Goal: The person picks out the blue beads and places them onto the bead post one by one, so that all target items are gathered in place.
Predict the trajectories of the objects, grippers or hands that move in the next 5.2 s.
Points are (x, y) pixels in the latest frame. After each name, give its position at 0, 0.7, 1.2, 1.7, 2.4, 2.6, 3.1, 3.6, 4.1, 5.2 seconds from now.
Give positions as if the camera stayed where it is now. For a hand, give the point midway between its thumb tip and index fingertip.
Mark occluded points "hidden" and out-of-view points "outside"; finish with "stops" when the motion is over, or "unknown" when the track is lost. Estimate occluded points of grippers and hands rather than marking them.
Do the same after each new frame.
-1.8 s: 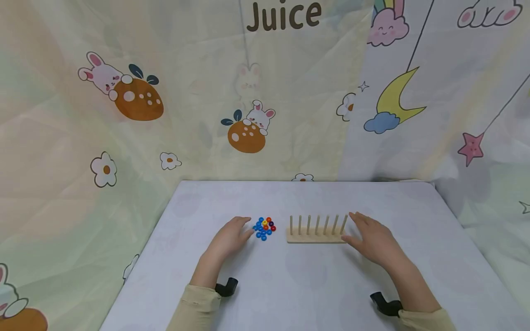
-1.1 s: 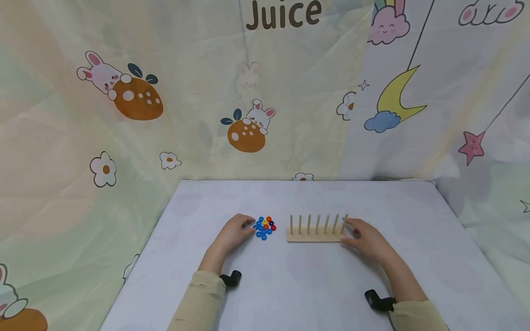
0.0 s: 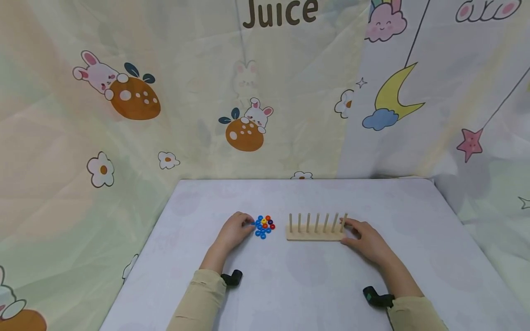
blue bead: (254, 223) (258, 215) (274, 207) (288, 211) (290, 218) (290, 220) (290, 225) (290, 229) stops
left hand: (256, 226) (260, 216) (277, 211) (291, 214) (293, 219) (293, 222) (293, 227) (293, 231) (292, 232) (262, 211)

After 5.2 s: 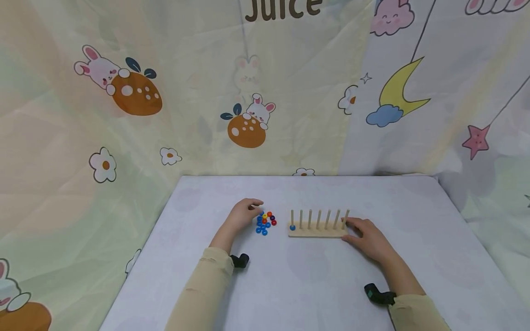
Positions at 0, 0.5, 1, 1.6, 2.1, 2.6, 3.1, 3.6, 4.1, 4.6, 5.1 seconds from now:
blue bead: (261, 213) (261, 213) (262, 212) (262, 212) (261, 211) (259, 208) (262, 207) (273, 205) (287, 206) (292, 209) (292, 214)
left hand: (264, 208) (260, 211) (262, 212) (263, 212) (263, 212) (261, 210) (265, 210) (275, 209) (289, 209) (295, 211) (295, 216)

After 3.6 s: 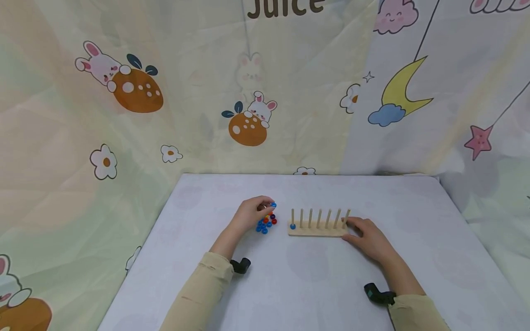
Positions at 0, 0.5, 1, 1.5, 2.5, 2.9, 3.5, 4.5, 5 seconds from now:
blue bead: (273, 204) (288, 205) (293, 208) (292, 213) (293, 223) stops
left hand: (276, 208) (290, 208) (296, 210) (295, 215) (295, 225) (295, 227) (283, 217) (263, 216) (261, 215)

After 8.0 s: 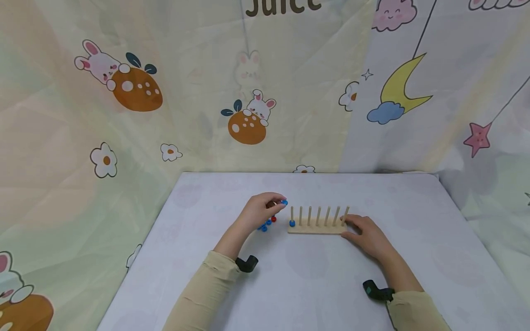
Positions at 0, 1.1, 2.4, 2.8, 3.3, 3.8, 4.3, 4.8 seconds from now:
blue bead: (284, 202) (292, 210) (292, 221) stops
left hand: (287, 205) (295, 211) (295, 222) (294, 222) (278, 219) (260, 222) (258, 227) (259, 228)

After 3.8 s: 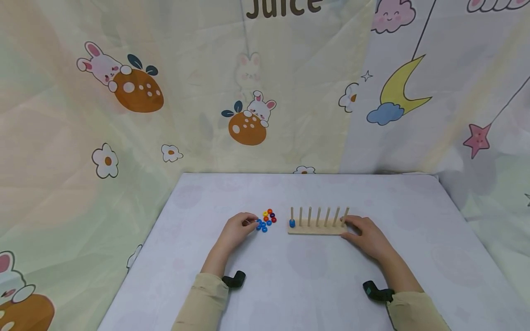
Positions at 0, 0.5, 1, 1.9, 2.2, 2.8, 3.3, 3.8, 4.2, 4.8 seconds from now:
blue bead: (258, 227) (258, 227) (257, 226) (257, 221) (259, 217) (267, 210) (276, 206) (288, 204) (291, 206) (292, 211)
left hand: (260, 223) (258, 228) (260, 228) (259, 224) (261, 220) (269, 212) (280, 208) (291, 207) (295, 209) (295, 214)

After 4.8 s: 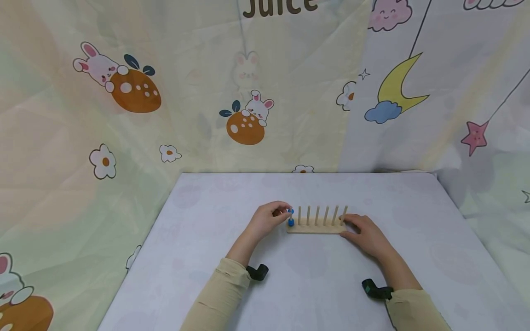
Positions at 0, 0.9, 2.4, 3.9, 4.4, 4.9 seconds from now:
blue bead: (259, 220) (259, 220) (259, 220) (258, 217) (259, 211) (268, 204)
left hand: (293, 213) (294, 220) (261, 217) (261, 220) (263, 213) (271, 206)

